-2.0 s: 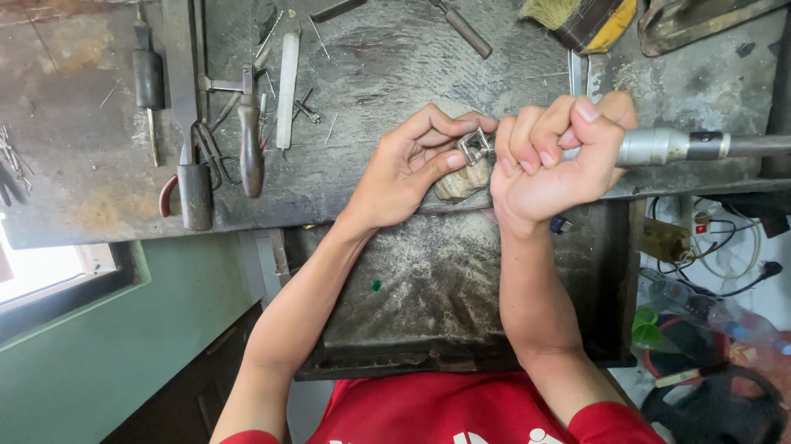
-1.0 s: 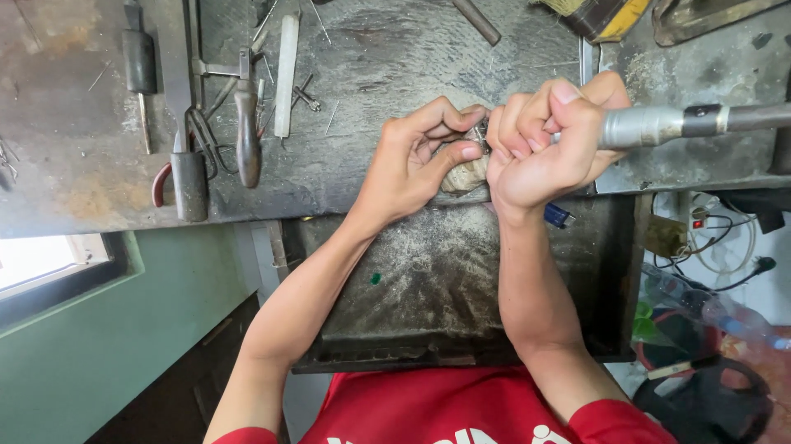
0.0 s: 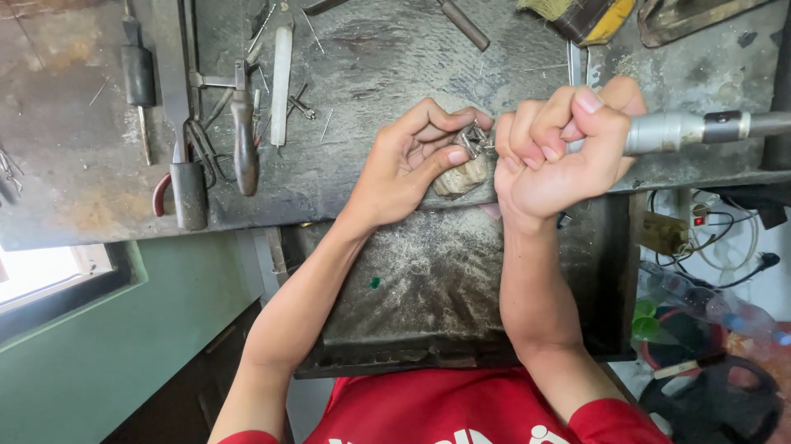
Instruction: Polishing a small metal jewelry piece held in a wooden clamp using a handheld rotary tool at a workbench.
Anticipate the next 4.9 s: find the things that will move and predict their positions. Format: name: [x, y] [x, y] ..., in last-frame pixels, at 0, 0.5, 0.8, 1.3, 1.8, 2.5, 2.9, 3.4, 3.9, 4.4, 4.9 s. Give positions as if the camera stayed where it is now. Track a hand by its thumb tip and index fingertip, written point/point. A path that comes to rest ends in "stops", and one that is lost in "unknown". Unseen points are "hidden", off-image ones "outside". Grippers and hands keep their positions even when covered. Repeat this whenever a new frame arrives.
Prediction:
small square-framed metal ring: [473, 139] [463, 134] [425, 121] stops
silver rotary tool handpiece: [643, 134] [662, 135] [669, 136] [665, 150] [743, 163] [766, 273] [774, 306] [737, 275] [758, 246] [636, 159] [617, 153]
white wax stick: [281, 86] [281, 86] [281, 86] [281, 86] [281, 86] [281, 86] [281, 86] [281, 86] [281, 73] [437, 172] [440, 176]
left hand: [467, 152]/[455, 142] [463, 152]/[451, 112] [424, 133]/[422, 99] [493, 186]/[484, 135] [453, 221]/[446, 222] [471, 246]/[546, 204] [606, 253]/[639, 177] [472, 252]/[560, 237] [286, 99]/[264, 76] [432, 191]/[435, 133] [438, 196]/[441, 135]
right hand: [582, 99]/[585, 135] [603, 98]/[599, 136] [611, 100]/[606, 136] [600, 112]/[594, 153] [678, 131]/[670, 169] outside/[764, 271] outside outside outside [574, 120]/[568, 167] [555, 114]/[552, 161]

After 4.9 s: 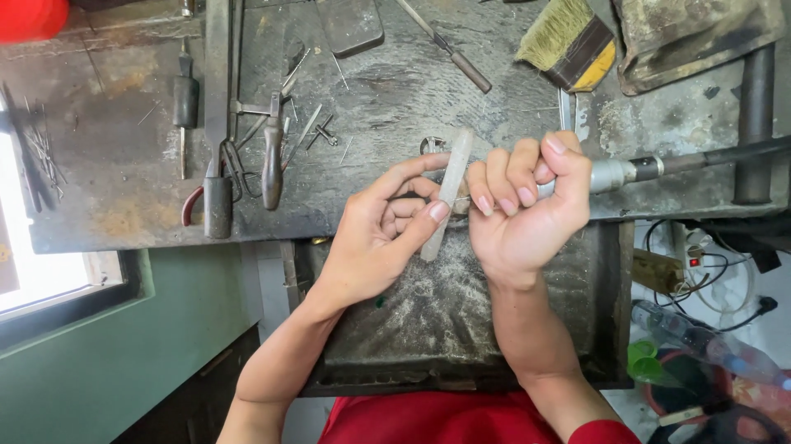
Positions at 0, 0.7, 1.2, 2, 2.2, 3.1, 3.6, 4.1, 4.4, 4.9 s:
small square-framed metal ring: [433, 146] [440, 148] [481, 163] [479, 161] stops
silver rotary tool handpiece: [598, 176] [655, 166] [616, 154] [607, 160] [606, 160] [603, 157] [596, 153] stops
white wax stick: [447, 194] [306, 113] stops
left hand: [445, 211]/[448, 160] [444, 155]/[449, 135] [473, 176]/[474, 161] [472, 175]/[462, 163] [472, 174]/[461, 163] [475, 177]/[460, 165] stops
right hand: [546, 143]/[544, 183] [651, 112]/[608, 160] [610, 117]/[561, 159] [584, 116]/[564, 154] [580, 113]/[564, 155] [574, 109]/[561, 153] [554, 117]/[556, 153] [544, 119]/[552, 153] stops

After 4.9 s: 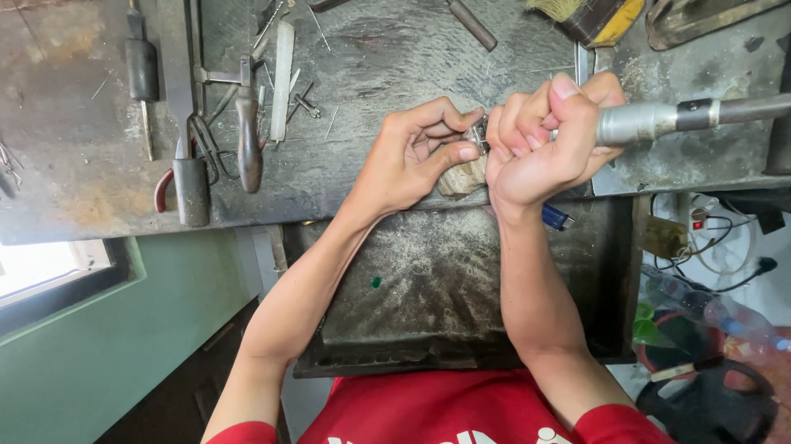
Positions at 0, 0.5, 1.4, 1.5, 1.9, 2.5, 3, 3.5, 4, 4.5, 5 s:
silver rotary tool handpiece: [618, 125] [651, 138] [631, 142] [627, 140] [619, 129] [615, 122] [661, 137] [643, 141] [626, 139] [612, 129] [610, 126]
right hand: [556, 86]/[569, 124] [641, 78]/[589, 119] [602, 82]/[581, 129] [594, 84]/[576, 129] [563, 83]/[566, 123] [557, 82]/[566, 119] [666, 80]/[611, 115] [623, 92]/[586, 135] [598, 84]/[576, 131] [559, 87]/[558, 125] [552, 92]/[558, 125]

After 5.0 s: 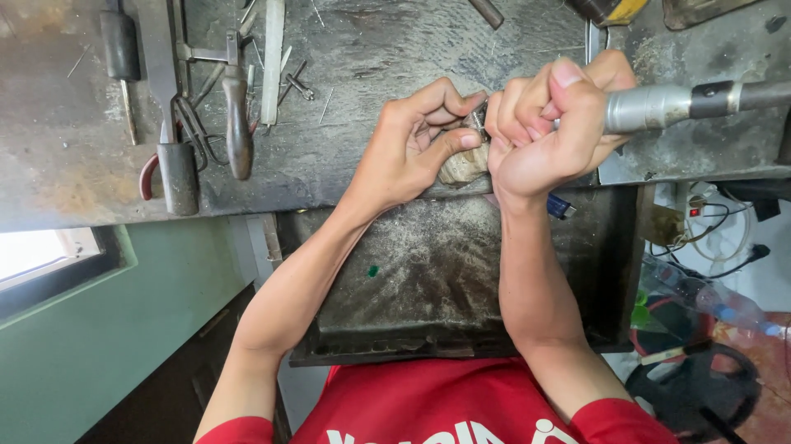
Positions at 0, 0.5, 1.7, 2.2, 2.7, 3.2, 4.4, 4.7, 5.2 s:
silver rotary tool handpiece: [625, 111] [643, 116] [630, 117] [671, 128] [696, 128] [684, 128] [639, 121] stops
left hand: [479, 138]/[457, 128] [481, 139]/[462, 127] [481, 141]/[462, 128] [473, 141]/[461, 122] [469, 136]/[468, 112] [471, 136]/[474, 108] [476, 142]/[462, 124] [476, 141]/[464, 123] [479, 142]/[459, 130]
right hand: [563, 73]/[569, 110] [583, 74]/[586, 116] [565, 80]/[568, 115] [610, 88]/[606, 124] [636, 85]/[627, 125] [670, 69]/[625, 109] [596, 70]/[585, 116] [594, 70]/[585, 117] [582, 66]/[582, 113]

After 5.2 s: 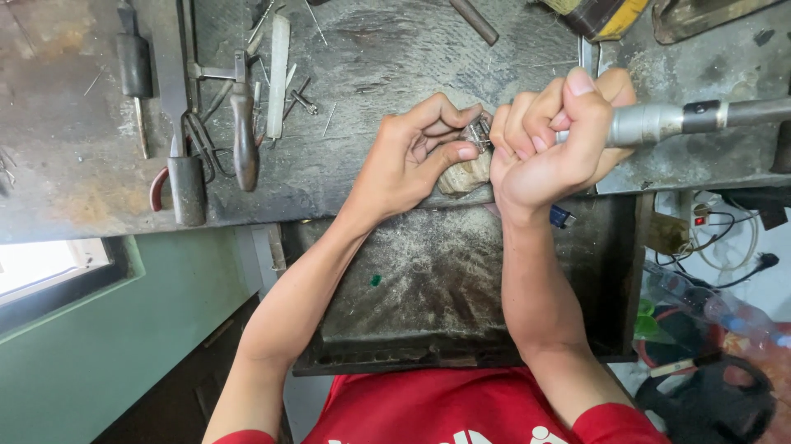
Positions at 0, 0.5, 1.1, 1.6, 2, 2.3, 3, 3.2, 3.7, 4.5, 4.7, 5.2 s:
small square-framed metal ring: [478, 133] [479, 134] [477, 133] [478, 133] [482, 135] [482, 135] [478, 134] [476, 135] [475, 135] [476, 136] [469, 135] [424, 114]
silver rotary tool handpiece: [628, 126] [626, 122] [622, 121] [622, 118] [643, 130] [640, 131] [623, 114] [619, 111] [617, 113] [678, 133] [698, 138] [701, 145]
left hand: [478, 152]/[458, 141] [480, 151]/[460, 142] [480, 149]/[458, 142] [480, 150]/[457, 140] [477, 152]/[470, 133] [474, 153]/[473, 127] [481, 151]/[458, 141] [483, 152]/[458, 145] [483, 152]/[462, 145] [479, 156]/[483, 106] [471, 152]/[478, 113] [321, 80]/[304, 66]
right hand: [574, 79]/[575, 124] [566, 81]/[572, 125] [559, 81]/[572, 121] [560, 83]/[570, 120] [584, 92]/[588, 132] [577, 94]/[582, 131] [560, 80]/[569, 117] [555, 83]/[564, 117] [553, 83]/[562, 117] [621, 91]/[610, 133] [640, 93]/[630, 135] [699, 76]/[644, 126]

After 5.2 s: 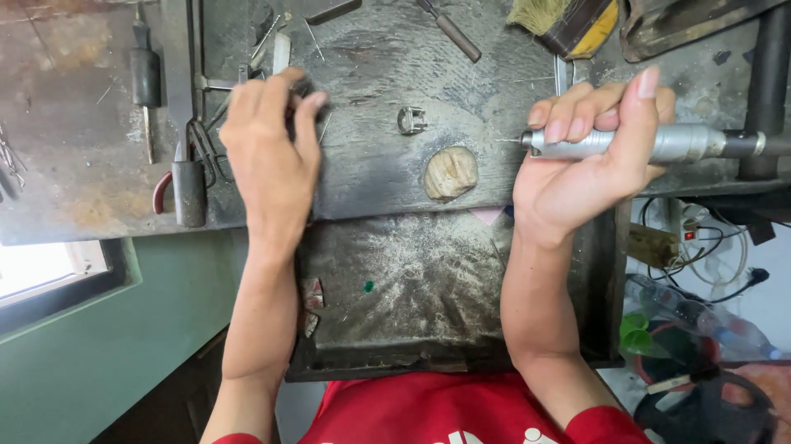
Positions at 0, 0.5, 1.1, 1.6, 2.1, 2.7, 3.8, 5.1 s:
small square-framed metal ring: [412, 121] [412, 121] [412, 121] [412, 121] [454, 141] [465, 138] stops
silver rotary tool handpiece: [658, 143] [637, 140] [586, 158] [615, 137] [620, 131] [603, 133] [591, 121] [607, 134]
white wax stick: [281, 68] [285, 85] [419, 171] [288, 97] [275, 98] stops
left hand: [318, 89]/[303, 76] [286, 94]/[266, 61] [426, 191]/[422, 146] [328, 121]/[314, 82] [454, 158]/[451, 121] [462, 152]/[454, 132] [465, 154]/[444, 150] [458, 154]/[445, 140]
right hand: [650, 82]/[609, 128] [639, 80]/[577, 130] [563, 104]/[528, 146] [614, 83]/[560, 125] [612, 76]/[570, 126] [589, 77]/[562, 125] [542, 81]/[547, 126] [560, 96]/[557, 137]

